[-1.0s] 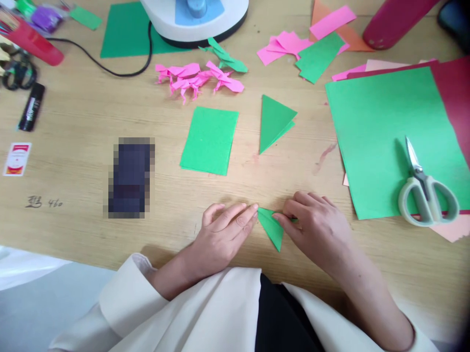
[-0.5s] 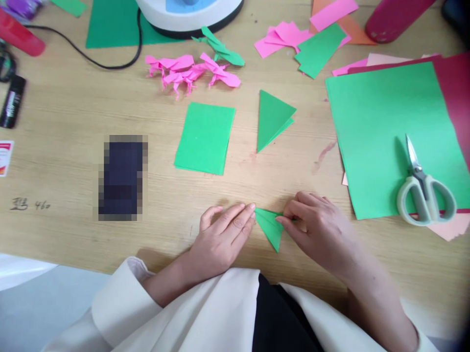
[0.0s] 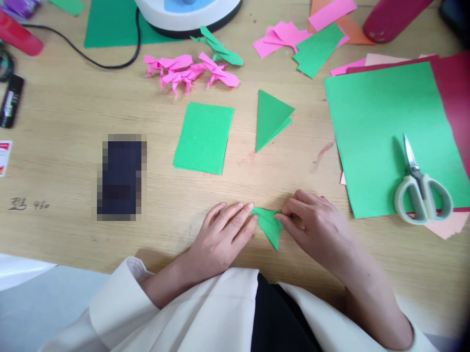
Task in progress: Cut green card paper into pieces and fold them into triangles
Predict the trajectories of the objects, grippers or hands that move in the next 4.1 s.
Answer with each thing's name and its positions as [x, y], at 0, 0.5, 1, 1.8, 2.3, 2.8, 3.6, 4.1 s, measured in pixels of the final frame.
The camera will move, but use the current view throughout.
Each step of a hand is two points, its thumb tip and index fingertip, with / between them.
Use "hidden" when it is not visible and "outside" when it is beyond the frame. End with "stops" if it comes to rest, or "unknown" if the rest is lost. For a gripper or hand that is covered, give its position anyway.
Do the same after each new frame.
left hand: [248, 236]/[259, 219] [262, 259]/[266, 226] [264, 259]/[266, 226] [267, 268]/[279, 235] [266, 266]/[278, 235] [265, 266]/[277, 235] [265, 264]/[277, 235] [267, 270]/[277, 234]
right hand: [278, 215]/[288, 223] [285, 219]/[289, 223] [286, 214]/[292, 223] [290, 220]/[292, 223] [292, 216]/[295, 225] stops

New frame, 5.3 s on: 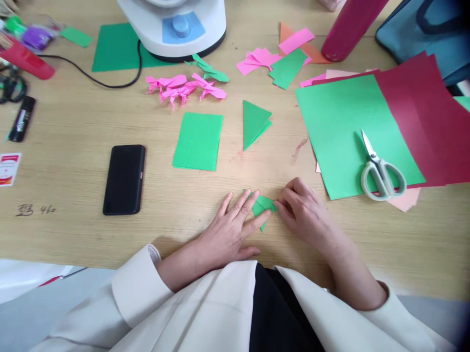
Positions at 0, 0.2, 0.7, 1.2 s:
left hand: [259, 251]/[270, 212] [259, 250]/[267, 208] [259, 249]/[263, 204] [265, 250]/[262, 204]
right hand: [278, 201]/[281, 209] [285, 199]/[288, 208] [269, 235]/[263, 213] [264, 232]/[262, 209]

